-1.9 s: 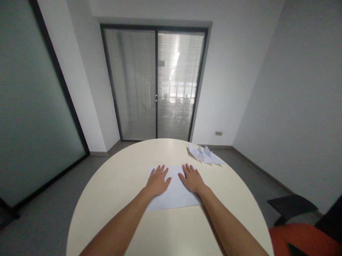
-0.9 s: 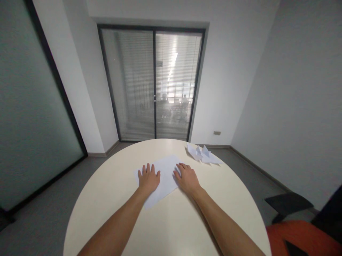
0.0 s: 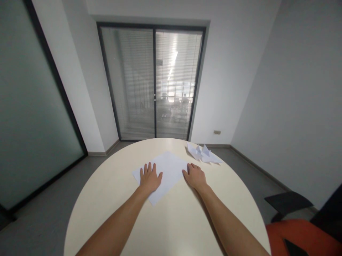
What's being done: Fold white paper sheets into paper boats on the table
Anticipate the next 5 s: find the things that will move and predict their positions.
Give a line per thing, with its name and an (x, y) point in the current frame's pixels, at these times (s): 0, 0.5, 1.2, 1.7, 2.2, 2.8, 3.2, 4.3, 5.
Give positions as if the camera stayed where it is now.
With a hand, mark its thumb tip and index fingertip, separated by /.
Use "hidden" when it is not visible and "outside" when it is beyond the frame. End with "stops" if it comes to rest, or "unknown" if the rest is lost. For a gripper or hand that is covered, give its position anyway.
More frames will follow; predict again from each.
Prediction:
white paper sheet: (162, 173) (163, 173) (173, 161) (167, 163) (159, 162) (168, 181) (172, 193) (176, 179) (171, 170)
left hand: (161, 173)/(154, 164) (162, 174)/(159, 165) (161, 168)/(160, 162) (141, 150)/(146, 150) (144, 151)/(143, 147) (156, 177)/(155, 166) (167, 187)/(170, 173) (169, 186)/(172, 173) (167, 191)/(169, 174)
right hand: (184, 170)/(187, 166) (189, 167)/(189, 161) (198, 157)/(198, 155) (188, 157)/(186, 157) (179, 168)/(177, 167) (176, 176)/(174, 168) (172, 181)/(170, 173) (176, 179)/(174, 170) (177, 182)/(176, 169)

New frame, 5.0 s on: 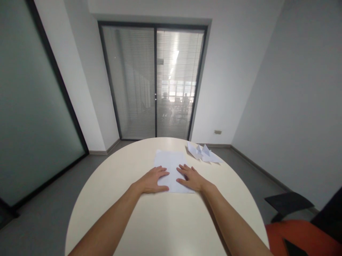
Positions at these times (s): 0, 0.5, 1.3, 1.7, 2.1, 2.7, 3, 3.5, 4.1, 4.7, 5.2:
white paper sheet: (172, 169) (171, 168) (171, 165) (171, 164) (171, 166) (171, 170) (171, 172) (172, 174) (172, 177) stops
left hand: (168, 189)/(169, 173) (168, 184)/(168, 173) (162, 178)/(163, 168) (159, 167)/(157, 164) (157, 163)/(155, 162) (159, 168)/(157, 160) (156, 165)/(154, 169) (160, 170)/(165, 169) (173, 183)/(171, 170) stops
right hand: (177, 181)/(177, 169) (178, 183)/(176, 170) (183, 180)/(183, 173) (185, 176)/(187, 167) (187, 169)/(188, 168) (187, 168)/(188, 158) (187, 171)/(185, 162) (185, 174)/(186, 170) (172, 174)/(169, 167) (174, 175)/(176, 165) (174, 175)/(172, 168)

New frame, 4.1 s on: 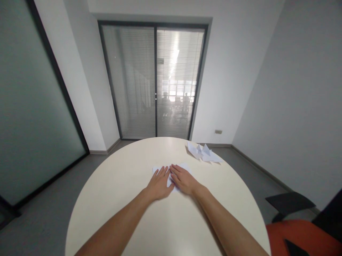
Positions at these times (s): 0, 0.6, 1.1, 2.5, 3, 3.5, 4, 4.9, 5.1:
white paper sheet: (172, 177) (173, 177) (172, 177) (175, 177) (174, 175) (174, 175) (174, 176) (168, 172) (170, 170)
white paper boat: (195, 151) (195, 151) (195, 151) (195, 151) (187, 151) (190, 152) (194, 152) stops
right hand: (173, 174)/(170, 167) (175, 175)/(177, 165) (174, 176)/(173, 168) (177, 173)/(180, 164) (191, 166)/(190, 160) (192, 165)/(194, 160) (183, 162)/(183, 159) (174, 181)/(172, 171) (174, 184)/(173, 171)

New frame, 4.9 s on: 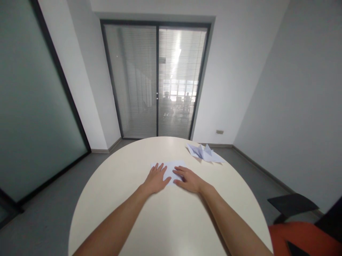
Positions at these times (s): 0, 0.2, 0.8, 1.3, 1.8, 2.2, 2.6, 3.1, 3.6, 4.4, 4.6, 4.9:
white paper sheet: (170, 171) (172, 170) (172, 167) (176, 163) (177, 168) (177, 183) (175, 179) (173, 172) (169, 169) stops
left hand: (170, 177)/(167, 167) (171, 179)/(171, 170) (169, 170)/(166, 175) (162, 164)/(162, 164) (159, 158)/(162, 160) (169, 173)/(173, 170) (170, 180)/(173, 174) (169, 176)/(167, 170) (168, 175)/(166, 168) (165, 173)/(167, 172) (165, 173)/(167, 173) (166, 174)/(171, 171)
right hand: (175, 180)/(173, 171) (176, 184)/(175, 170) (185, 177)/(180, 171) (190, 161)/(189, 162) (192, 160)/(191, 155) (186, 167)/(185, 162) (172, 179)/(168, 170) (181, 174)/(178, 168) (175, 192)/(172, 173) (182, 170)/(183, 176) (182, 169)/(184, 174) (184, 171)/(181, 167)

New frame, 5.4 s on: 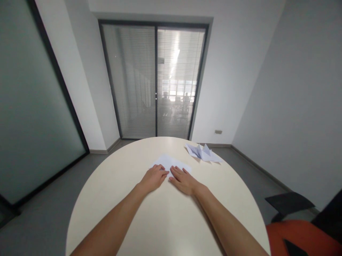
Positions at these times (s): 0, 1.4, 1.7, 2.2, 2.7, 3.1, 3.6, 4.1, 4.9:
white paper sheet: (169, 166) (169, 172) (169, 171) (168, 170) (169, 171) stops
left hand: (167, 175)/(170, 174) (170, 195)/(175, 180) (171, 189)/(173, 178) (169, 183)/(170, 180) (166, 168)/(164, 177) (164, 174)/(168, 168) (168, 178)/(170, 174) (168, 179)/(171, 171) (171, 180)/(170, 173)
right hand: (170, 179)/(170, 169) (180, 175)/(175, 170) (178, 177)/(173, 176) (179, 176)/(174, 176) (176, 178)/(175, 179) (177, 179)/(173, 177) (177, 179)/(173, 177) (174, 179)/(173, 168) (179, 176)/(176, 171)

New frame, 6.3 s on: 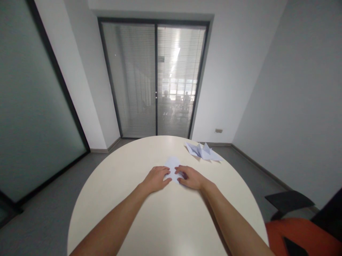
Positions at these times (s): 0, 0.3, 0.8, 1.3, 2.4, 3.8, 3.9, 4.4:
white paper sheet: (173, 171) (173, 171) (172, 180) (172, 172) (174, 174) (172, 171) (172, 171) (172, 175)
left hand: (171, 179)/(171, 173) (171, 178)/(171, 174) (168, 178)/(174, 176) (172, 180)/(171, 174) (167, 173)/(172, 173) (173, 179)/(173, 169) (174, 180)/(173, 170) (174, 185)/(176, 175)
right hand: (179, 180)/(176, 175) (178, 180)/(175, 173) (178, 181)/(172, 171) (176, 182)/(174, 170) (182, 172)/(176, 169) (175, 175)/(174, 166) (175, 176)/(175, 167) (174, 172)/(172, 166)

